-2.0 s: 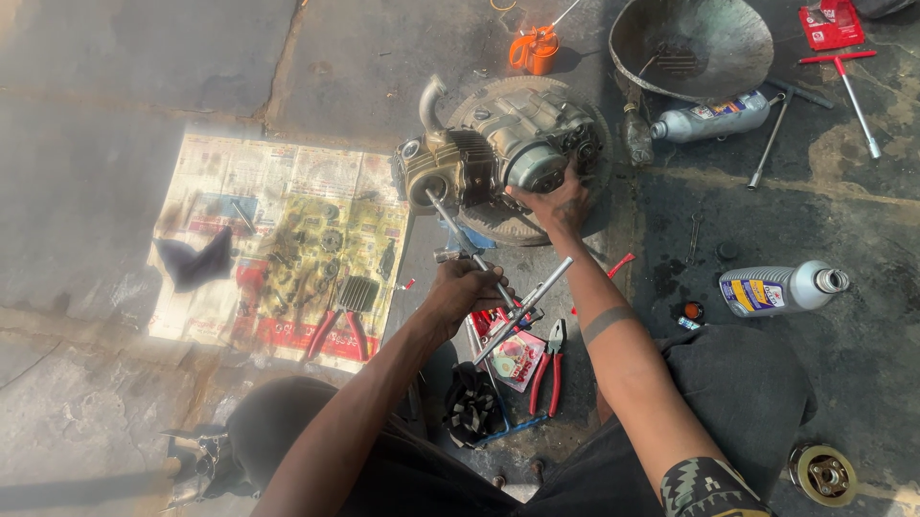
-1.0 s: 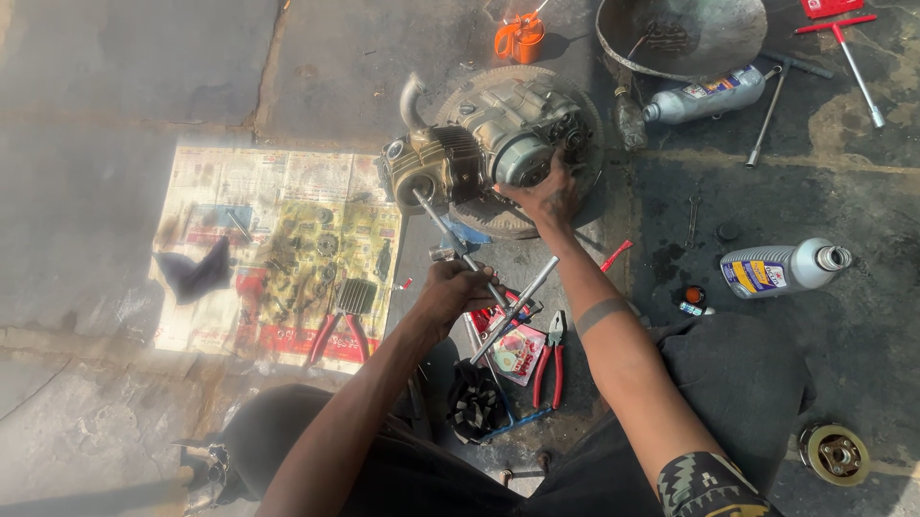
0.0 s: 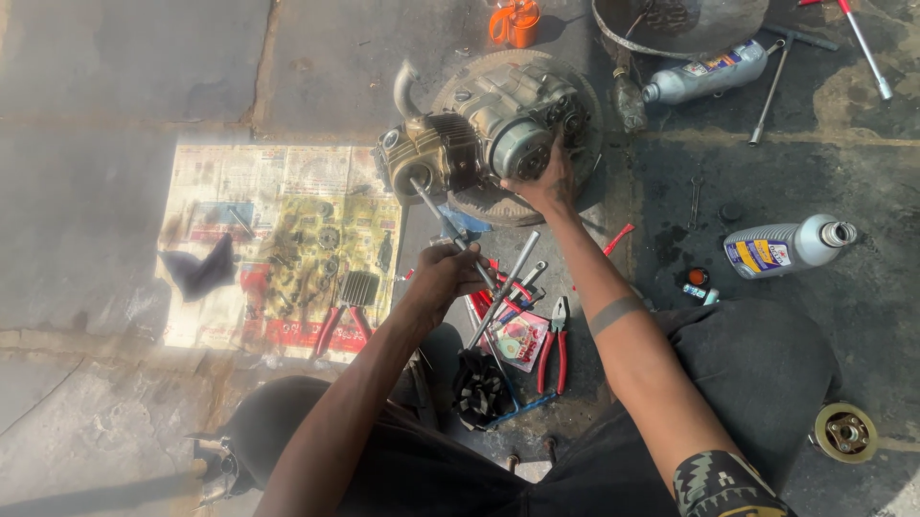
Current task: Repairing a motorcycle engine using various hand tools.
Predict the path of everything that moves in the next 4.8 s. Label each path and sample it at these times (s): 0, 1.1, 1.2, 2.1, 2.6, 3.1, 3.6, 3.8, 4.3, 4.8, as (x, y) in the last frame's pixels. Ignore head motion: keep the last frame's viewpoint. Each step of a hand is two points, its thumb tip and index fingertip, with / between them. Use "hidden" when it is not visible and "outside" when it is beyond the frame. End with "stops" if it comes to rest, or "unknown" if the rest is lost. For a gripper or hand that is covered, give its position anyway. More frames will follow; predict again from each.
left hand: (475, 246)/(480, 258) (477, 232)/(490, 240) (475, 233)/(490, 241) (471, 233)/(483, 241) (469, 234)/(480, 243) stops
right hand: (502, 184)/(565, 124) (494, 285)/(500, 275) (488, 289)/(494, 277) (481, 287)/(510, 304) (495, 300)/(495, 274) (488, 294)/(504, 295) (489, 298)/(500, 273) (486, 294)/(502, 281) (494, 294)/(493, 263) (487, 305)/(497, 298)

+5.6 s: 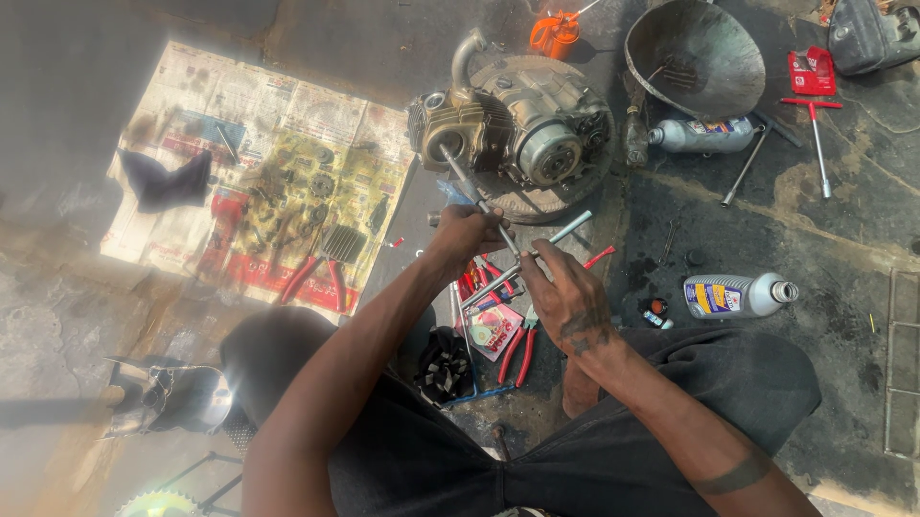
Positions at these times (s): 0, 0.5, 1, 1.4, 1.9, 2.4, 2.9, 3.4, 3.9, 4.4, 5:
left hand: (497, 211)/(501, 220) (501, 212)/(502, 222) (496, 214)/(501, 223) (496, 212)/(502, 217) (494, 213)/(499, 216) (498, 211)/(505, 219) (505, 215)/(508, 230) (505, 217)/(508, 229) (501, 217)/(502, 231) (491, 222)/(485, 239) (493, 224)/(493, 234)
right hand: (527, 277)/(527, 255) (503, 314)/(502, 262) (519, 324)/(539, 326) (510, 293)/(526, 271) (533, 294)/(525, 287) (519, 278)/(533, 264) (531, 272)/(518, 253) (529, 272)/(524, 253) (514, 272)/(523, 267) (524, 294)/(505, 261) (523, 283)/(519, 256)

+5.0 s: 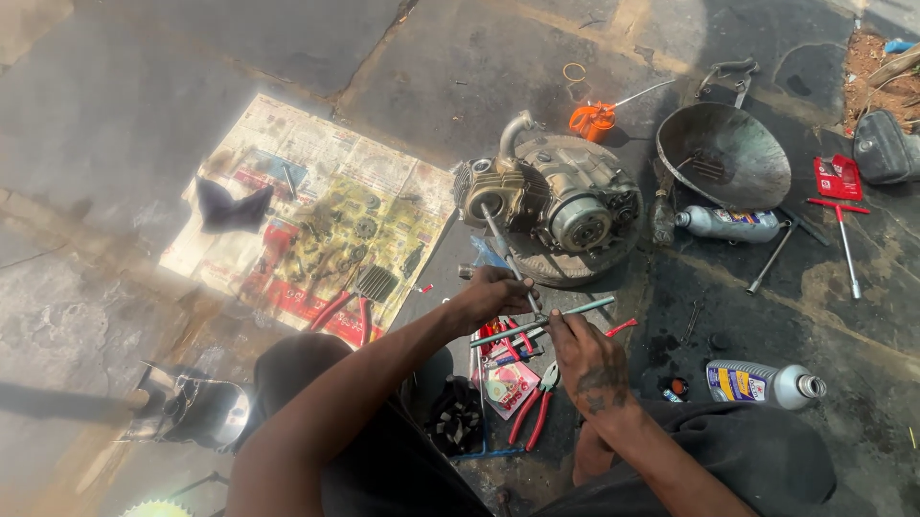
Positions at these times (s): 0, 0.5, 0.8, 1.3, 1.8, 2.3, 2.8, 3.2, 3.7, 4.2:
silver T-handle socket wrench: (517, 274) (514, 268) (516, 269) (528, 256) (507, 210) (508, 218) (531, 223) stops
left hand: (530, 282)/(530, 292) (530, 289)/(530, 293) (537, 287)/(531, 297) (542, 266)/(541, 273) (490, 226)/(491, 239) (496, 227)/(510, 233) (541, 229)/(551, 233) stops
right hand: (556, 336)/(554, 311) (543, 338)/(548, 328) (560, 345)/(541, 311) (564, 321)/(565, 296) (518, 239)/(524, 232) (532, 257)/(532, 239) (555, 272)/(567, 270) (553, 265)/(565, 279) (556, 272)/(556, 252) (547, 273)/(560, 273)

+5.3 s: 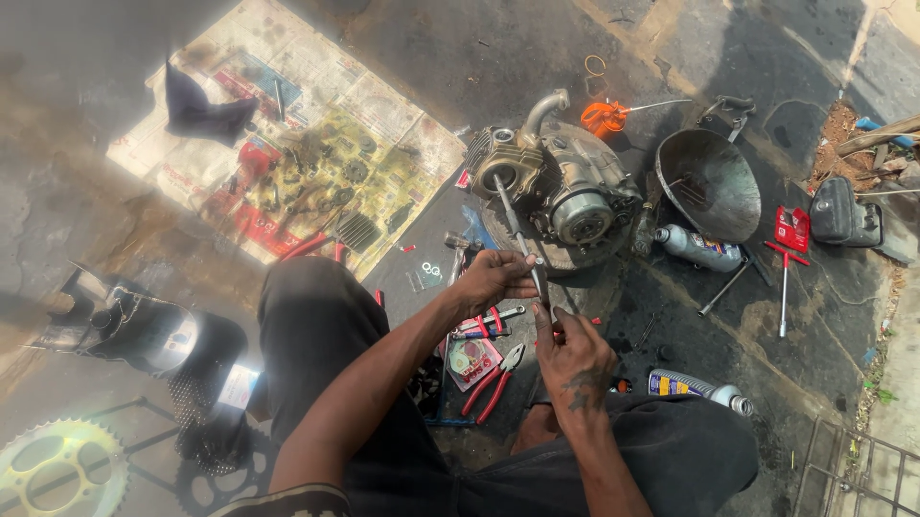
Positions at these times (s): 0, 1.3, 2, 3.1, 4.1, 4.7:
right hand: (536, 312)/(553, 311) (537, 313)/(547, 300) (548, 333)/(540, 304) (539, 316)/(548, 317) (536, 327)/(551, 303) (538, 317)/(546, 313)

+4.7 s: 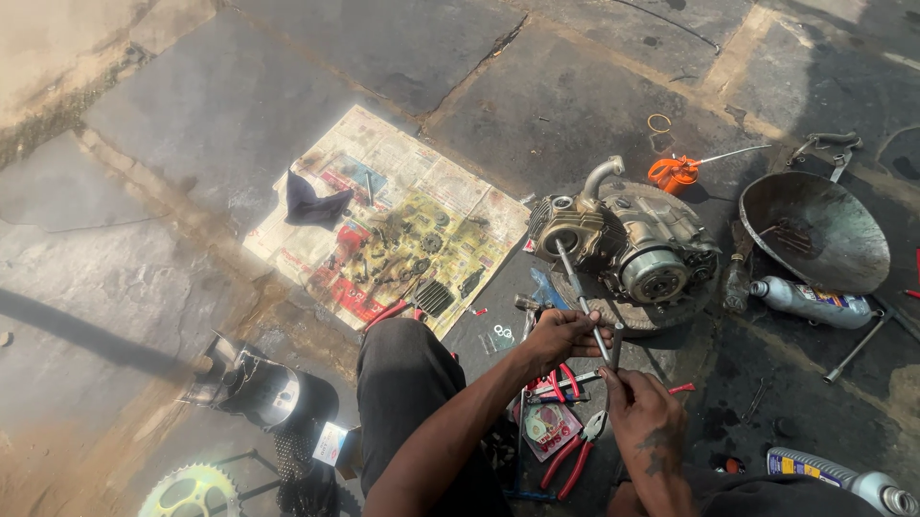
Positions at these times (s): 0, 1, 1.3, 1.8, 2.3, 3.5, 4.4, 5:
right hand: (605, 378)/(615, 374) (607, 388)/(611, 370) (603, 385)/(617, 370) (608, 374)/(614, 387) (612, 392)/(613, 365) (614, 391)/(606, 358) (601, 387)/(615, 371) (599, 387)/(619, 373)

